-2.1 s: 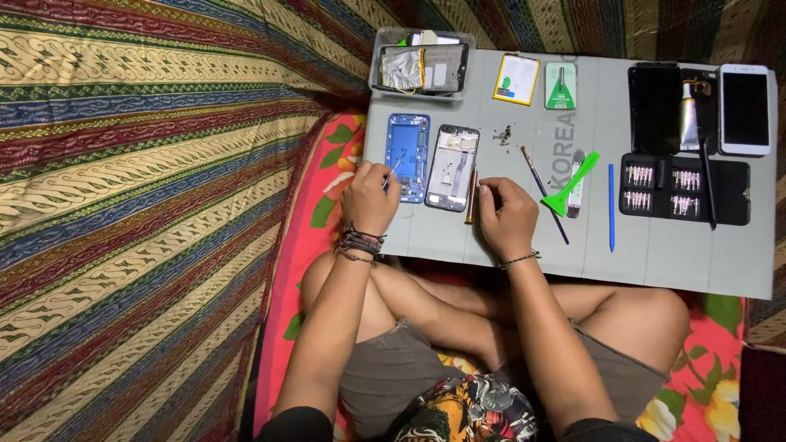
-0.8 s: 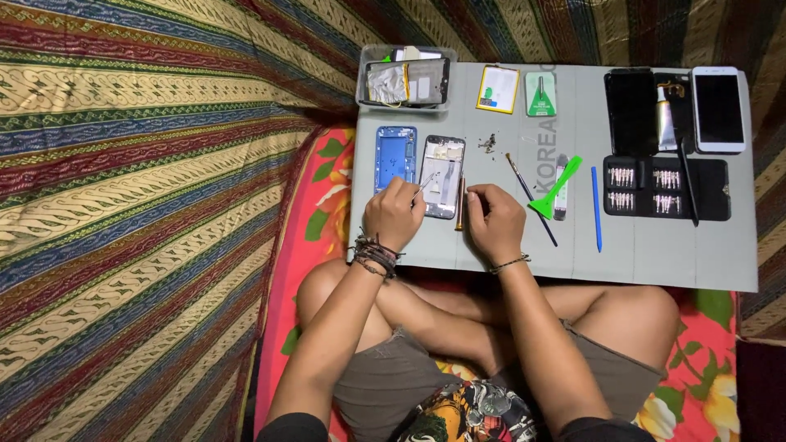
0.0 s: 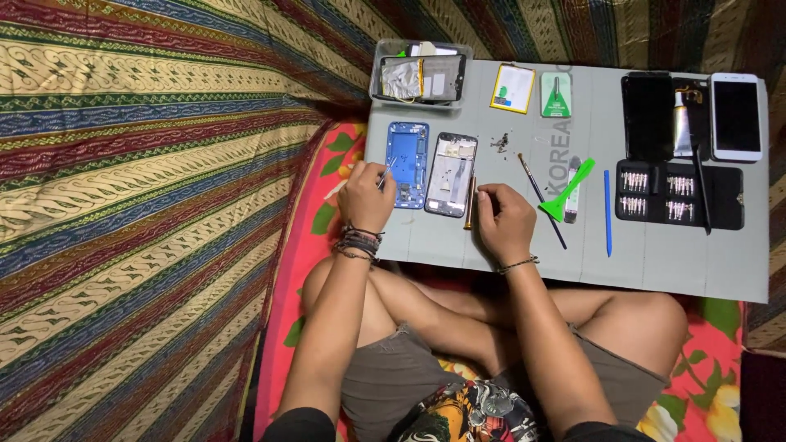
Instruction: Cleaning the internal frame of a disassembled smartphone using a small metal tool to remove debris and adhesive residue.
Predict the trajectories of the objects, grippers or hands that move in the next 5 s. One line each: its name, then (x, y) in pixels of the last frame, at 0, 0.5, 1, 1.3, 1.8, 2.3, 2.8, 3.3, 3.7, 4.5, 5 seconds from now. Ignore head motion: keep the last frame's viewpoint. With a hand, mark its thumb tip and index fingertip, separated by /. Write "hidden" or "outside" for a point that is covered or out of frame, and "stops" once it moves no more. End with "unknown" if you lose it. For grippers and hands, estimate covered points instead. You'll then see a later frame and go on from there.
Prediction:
silver metal tweezers: (381, 180) (388, 183) (385, 182) (385, 184) (386, 184) (386, 184) (424, 191) (391, 186) (387, 188) (388, 188) (421, 196)
left hand: (387, 175)/(385, 175) (391, 178)/(389, 178) (389, 179)/(387, 177) (390, 180)/(387, 178) (390, 180)/(389, 178) (390, 178)/(390, 179) (429, 189)/(429, 187) (394, 182)/(393, 180) (393, 184)/(390, 183) (392, 184)/(391, 183) (426, 192)/(426, 190)

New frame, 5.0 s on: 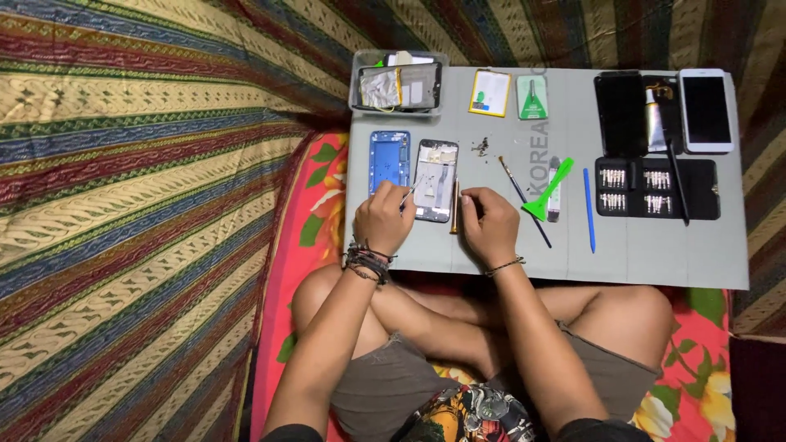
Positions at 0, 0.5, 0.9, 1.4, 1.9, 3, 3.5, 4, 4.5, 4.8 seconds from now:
silver metal tweezers: (403, 200) (408, 198) (376, 197) (360, 190) (362, 190) (406, 197) (388, 195) (360, 198) stops
left hand: (407, 196)/(407, 193) (410, 194)/(410, 191) (383, 191)/(380, 189) (365, 187)/(362, 187) (366, 185)/(363, 185) (411, 191)/(411, 189) (394, 187)/(394, 184) (366, 194)/(362, 193) stops

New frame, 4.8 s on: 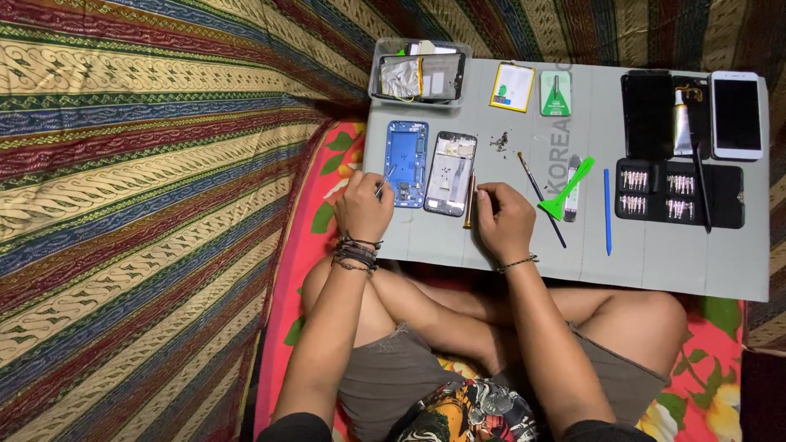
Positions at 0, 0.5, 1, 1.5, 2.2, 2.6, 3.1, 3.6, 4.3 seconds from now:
silver metal tweezers: (379, 190) (381, 190) (425, 191) (418, 191) (379, 191) (384, 191) (385, 192) (410, 191) (423, 188)
left hand: (384, 185)/(381, 185) (385, 186)/(383, 186) (426, 187)/(426, 186) (422, 186)/(421, 183) (386, 189)/(383, 186) (390, 190)/(387, 187) (388, 188)/(386, 188) (414, 185)/(414, 184) (427, 182)/(426, 178)

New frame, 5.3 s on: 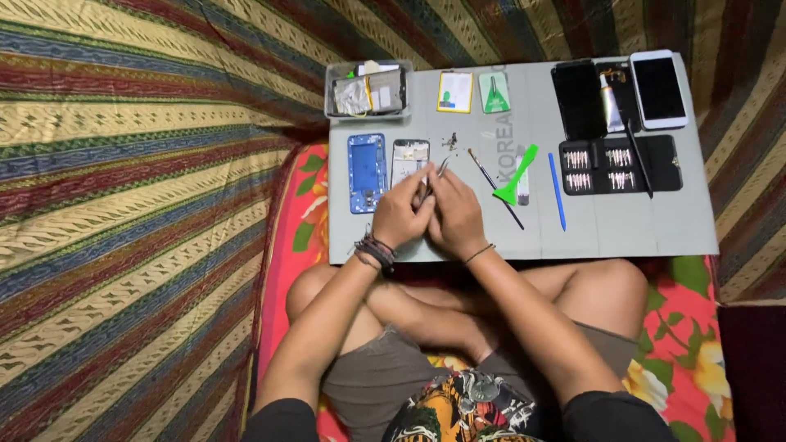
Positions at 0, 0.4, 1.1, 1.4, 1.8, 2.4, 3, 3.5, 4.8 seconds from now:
silver metal tweezers: (427, 185) (452, 174) (444, 186) stops
thin dark-handled brush: (496, 189) (496, 189) (496, 189) (496, 189) (496, 189) (484, 185) (486, 190) (480, 189) (450, 178)
left hand: (431, 200)/(432, 167) (350, 180)/(346, 167) (350, 181)/(348, 172) (386, 200)/(389, 193) (423, 212)/(422, 201) (419, 208)/(418, 199) (430, 223)/(427, 204) (436, 227)/(432, 211) (390, 176)/(399, 175)
right hand: (430, 200)/(430, 170) (445, 193)/(445, 166) (456, 196)/(449, 188) (512, 196)/(508, 190) (502, 209)/(511, 192) (493, 212)/(491, 204) (498, 209)/(496, 192) (489, 210)/(480, 198) (453, 189)/(445, 180)

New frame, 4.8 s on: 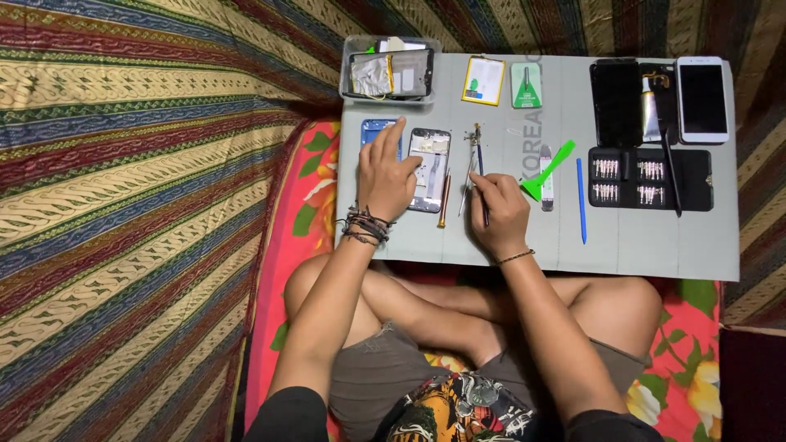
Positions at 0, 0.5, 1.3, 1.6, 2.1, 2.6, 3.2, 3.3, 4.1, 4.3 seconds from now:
thin dark-handled brush: (481, 177) (487, 179) (486, 179) (486, 179) (487, 184) (475, 216) (493, 220) stops
left hand: (410, 166)/(419, 164) (418, 158)/(419, 159) (419, 156)/(416, 151) (419, 154)/(415, 149) (418, 148)/(427, 154) (415, 165)/(431, 161) (420, 166)/(428, 171) (423, 168)/(431, 171) (417, 165)/(426, 174) (417, 163)/(429, 167)
right hand: (478, 186)/(470, 176) (479, 190)/(472, 179) (480, 189)/(472, 180) (480, 190)/(473, 181) (493, 189)/(487, 176) (477, 221)/(472, 208) (501, 225)/(488, 220) stops

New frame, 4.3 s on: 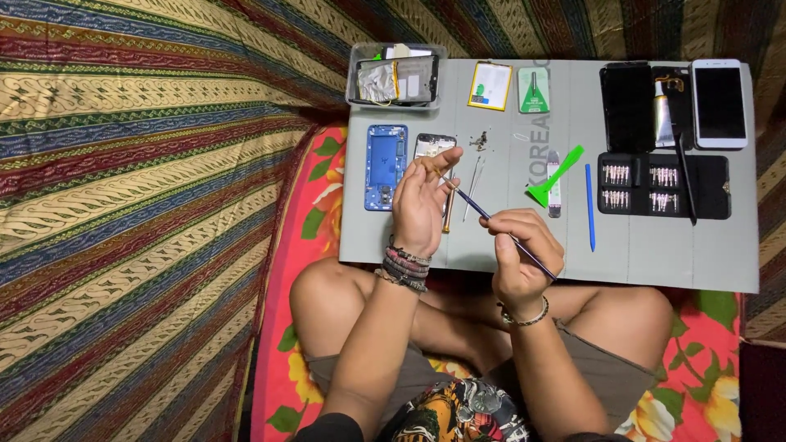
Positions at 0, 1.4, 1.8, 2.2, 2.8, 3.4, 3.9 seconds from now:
thin dark-handled brush: (495, 225) (461, 227) (464, 231) (498, 198) (502, 185) stops
copper precision screwdriver: (448, 206) (448, 206) (448, 206) (448, 206) (448, 206) (463, 186) (445, 202)
left hand: (421, 165)/(432, 169) (412, 166)/(427, 172) (412, 168)/(427, 174) (383, 164)/(398, 166) (355, 161)/(364, 166) (357, 169)/(365, 174) (381, 173)/(388, 183)
right hand: (500, 230)/(488, 224) (462, 234)/(449, 229) (465, 241)/(451, 236) (485, 220)/(485, 198) (438, 222)/(449, 200) (466, 211)/(470, 185) (472, 212)/(463, 204)

